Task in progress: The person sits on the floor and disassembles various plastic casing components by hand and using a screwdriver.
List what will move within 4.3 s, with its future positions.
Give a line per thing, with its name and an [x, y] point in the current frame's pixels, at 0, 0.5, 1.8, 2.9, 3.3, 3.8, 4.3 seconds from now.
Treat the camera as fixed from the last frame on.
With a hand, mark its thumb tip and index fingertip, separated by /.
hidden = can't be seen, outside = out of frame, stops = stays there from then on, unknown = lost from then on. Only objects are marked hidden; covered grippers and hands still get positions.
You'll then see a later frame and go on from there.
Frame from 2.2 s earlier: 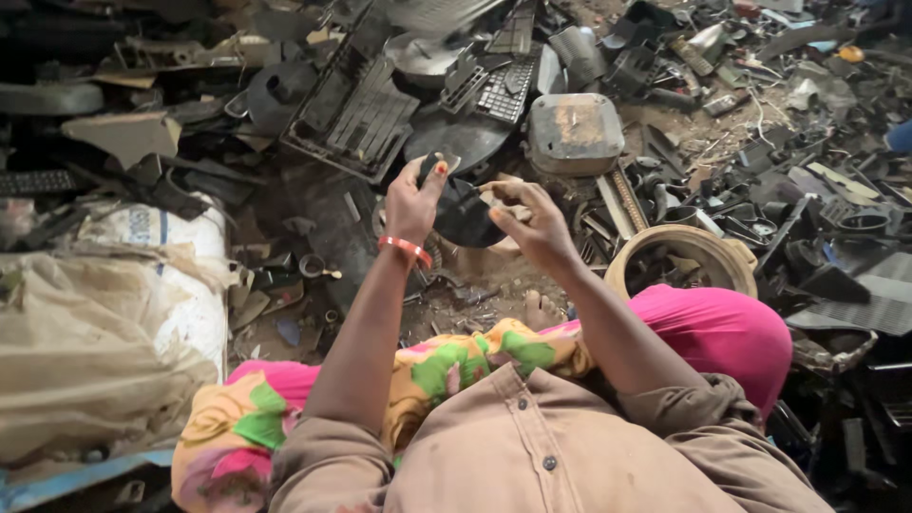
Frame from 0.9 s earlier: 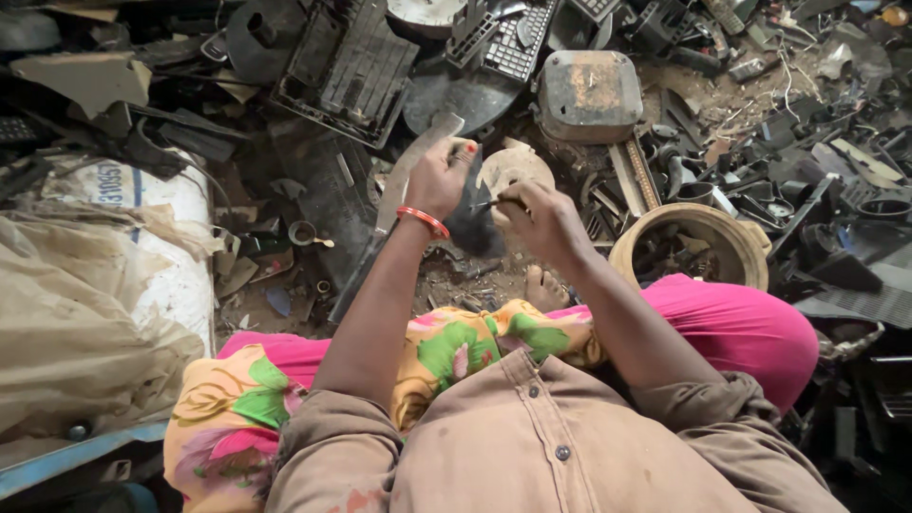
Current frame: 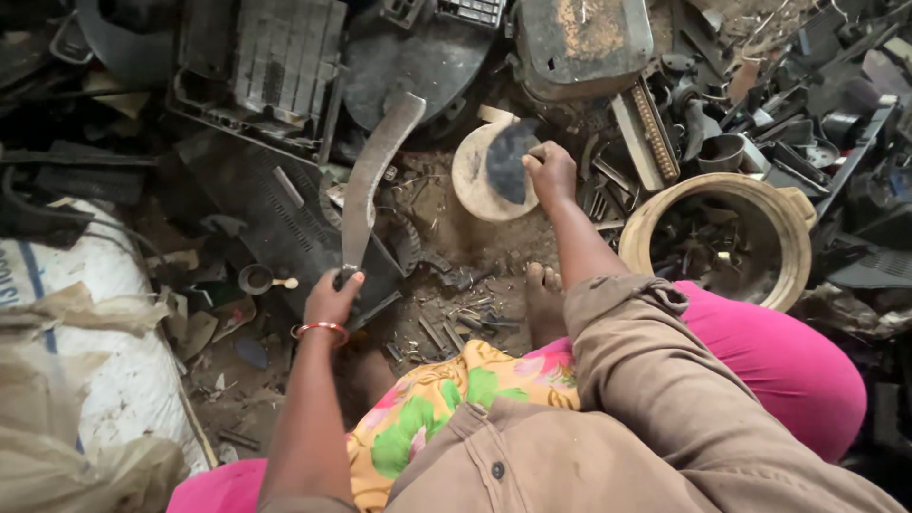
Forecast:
small round black plastic piece: [509, 161] [501, 158] [495, 164] [493, 168] [489, 171] [488, 149] [487, 148]
curved machete: [366, 185] [418, 171] [445, 202] [442, 219] [422, 224] [383, 227] [385, 226]
left hand: [362, 277]/[350, 276] [411, 289]/[395, 272] [417, 298]/[406, 285] [416, 315]/[405, 305] [411, 320]/[401, 315] [353, 300]/[329, 290] [348, 310]/[332, 298]
right hand: [525, 160]/[535, 156] [515, 154]/[525, 154] [516, 166]/[514, 158] [504, 171]/[508, 154] [510, 177]/[518, 166] [540, 147]/[524, 152] [486, 187]/[515, 165]

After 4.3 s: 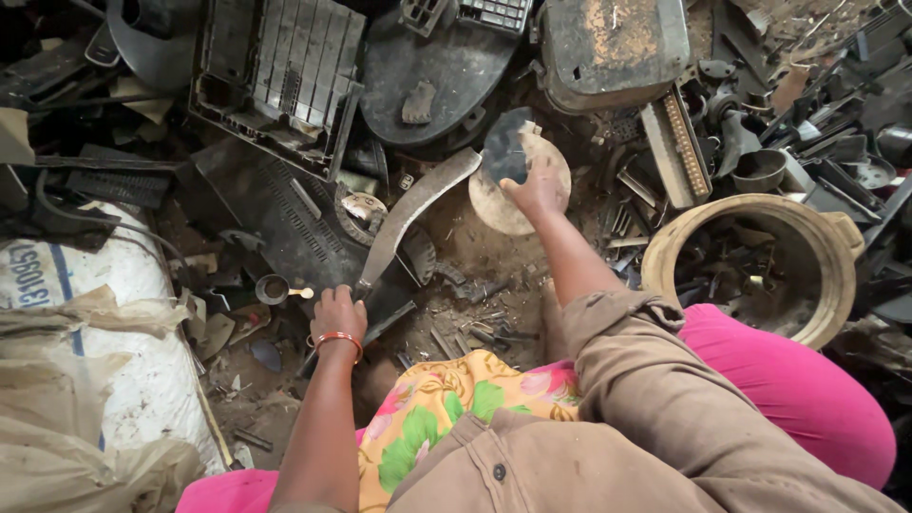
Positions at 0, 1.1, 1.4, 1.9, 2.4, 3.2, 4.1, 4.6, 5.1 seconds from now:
small round black plastic piece: [506, 145] outside outside outside outside outside hidden hidden hidden
curved machete: [400, 221] [490, 227] [547, 252] [491, 215] [477, 217] [475, 209] [468, 215] [424, 266] [367, 238]
left hand: [362, 305]/[347, 293] [452, 273]/[432, 255] [497, 285]/[476, 265] [454, 272]/[439, 259] [441, 281]/[429, 270] [429, 289]/[417, 279] [421, 295]/[410, 282] [388, 300]/[375, 284] [293, 306]/[291, 314]
right hand: [504, 184]/[535, 162] outside outside outside outside outside outside outside [751, 194]/[779, 135]

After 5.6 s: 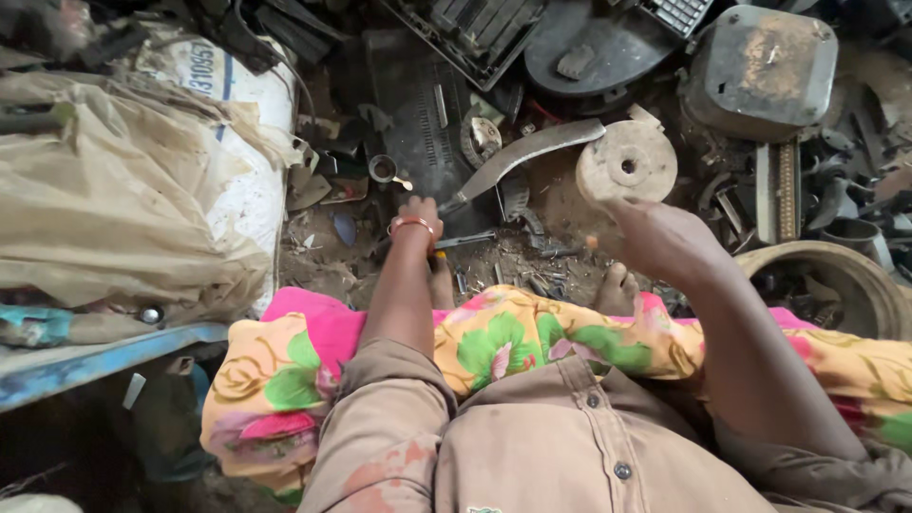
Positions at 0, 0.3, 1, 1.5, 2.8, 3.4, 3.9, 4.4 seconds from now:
curved machete: [502, 162] [511, 153] [451, 105] [354, 144] [344, 131] stops
large ribbed black plastic casing: [470, 29] [470, 29] [470, 29] [470, 29] [523, 104] [513, 135] [480, 130] [475, 114]
left hand: [438, 219]/[428, 206] [437, 219]/[437, 207] [406, 207]/[386, 206] [372, 234]/[348, 229] [536, 205]/[532, 218] [378, 153]/[356, 157] [354, 112]/[337, 145] [348, 91]/[342, 93]
right hand: [598, 246]/[602, 205] [557, 237]/[558, 204] [545, 243]/[549, 209] [553, 240]/[554, 206] [572, 133]/[555, 144] [588, 159]/[582, 175] [613, 171]/[596, 175] [596, 157]/[579, 164]

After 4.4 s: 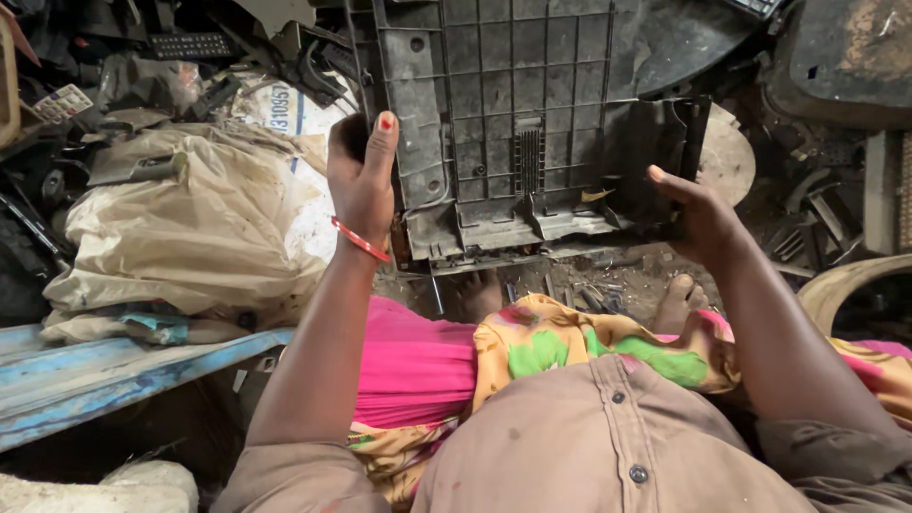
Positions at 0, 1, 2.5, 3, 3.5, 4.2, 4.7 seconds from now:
large ribbed black plastic casing: [524, 121] [563, 117] [545, 98] [567, 61] [570, 85] [805, 84] [803, 145]
left hand: [384, 121]/[380, 122] [545, 200]/[461, 114] [441, 126]/[453, 108] [448, 134]/[437, 113] [445, 143]/[431, 122] [512, 205]/[498, 169] [487, 236]/[477, 207]
right hand: [655, 169]/[636, 176] [655, 168]/[650, 174] [648, 166]/[651, 165] [754, 114]/[729, 149] [746, 123]/[711, 119] outside outside

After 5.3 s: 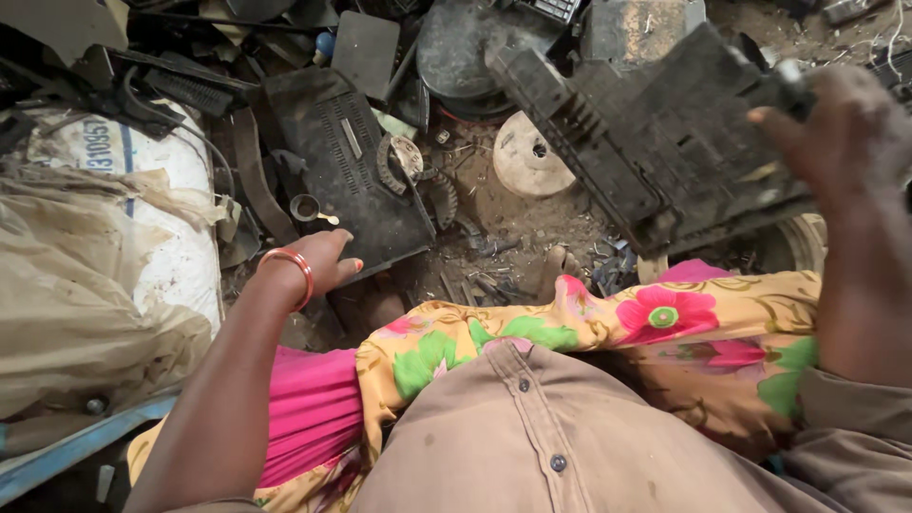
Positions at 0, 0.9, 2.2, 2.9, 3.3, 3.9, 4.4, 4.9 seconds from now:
large ribbed black plastic casing: [670, 143] [700, 119] [703, 138] [688, 102] [676, 74] [663, 78] stops
oval black monitor stand: [477, 54] [477, 54] outside outside [305, 144] [336, 186] [348, 179] [372, 115]
left hand: [357, 267]/[345, 239] [471, 128]/[458, 116] [416, 44]/outside outside [122, 94]/[121, 120] [99, 164]/[133, 171] [146, 184]/[150, 182] [170, 191]/[136, 170]
right hand: [763, 124]/[815, 98] [785, 137]/[832, 108] [803, 147]/[843, 117] unknown

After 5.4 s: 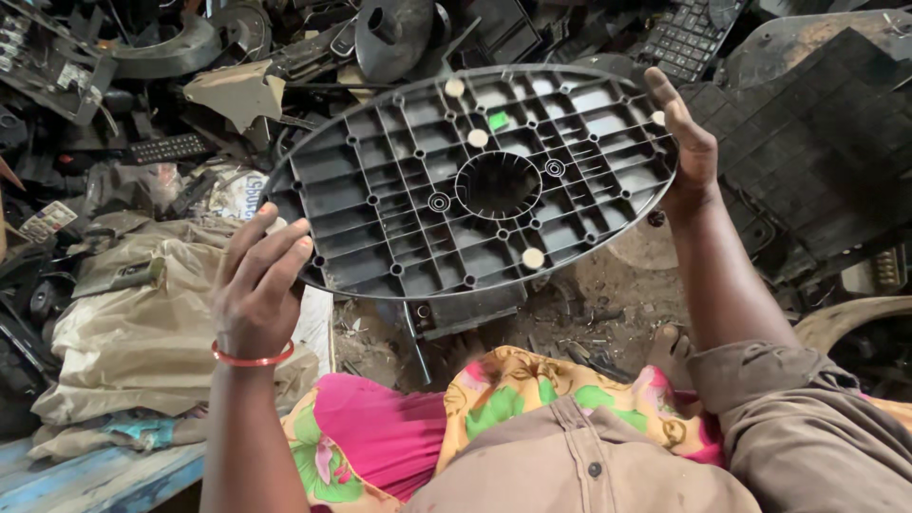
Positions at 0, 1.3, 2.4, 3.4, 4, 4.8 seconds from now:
oval black monitor stand: [470, 182] [314, 299] [271, 243] outside outside [652, 111]
left hand: [291, 251]/[307, 239] [151, 341]/[72, 395] [168, 366]/[18, 413] [314, 295]/[304, 257] [350, 285]/[340, 249] [381, 298]/[371, 248]
right hand: [671, 106]/[647, 71] [534, 204]/[516, 176] [537, 177]/[512, 176] outside [554, 152]/[555, 153] [611, 311]/[612, 293]

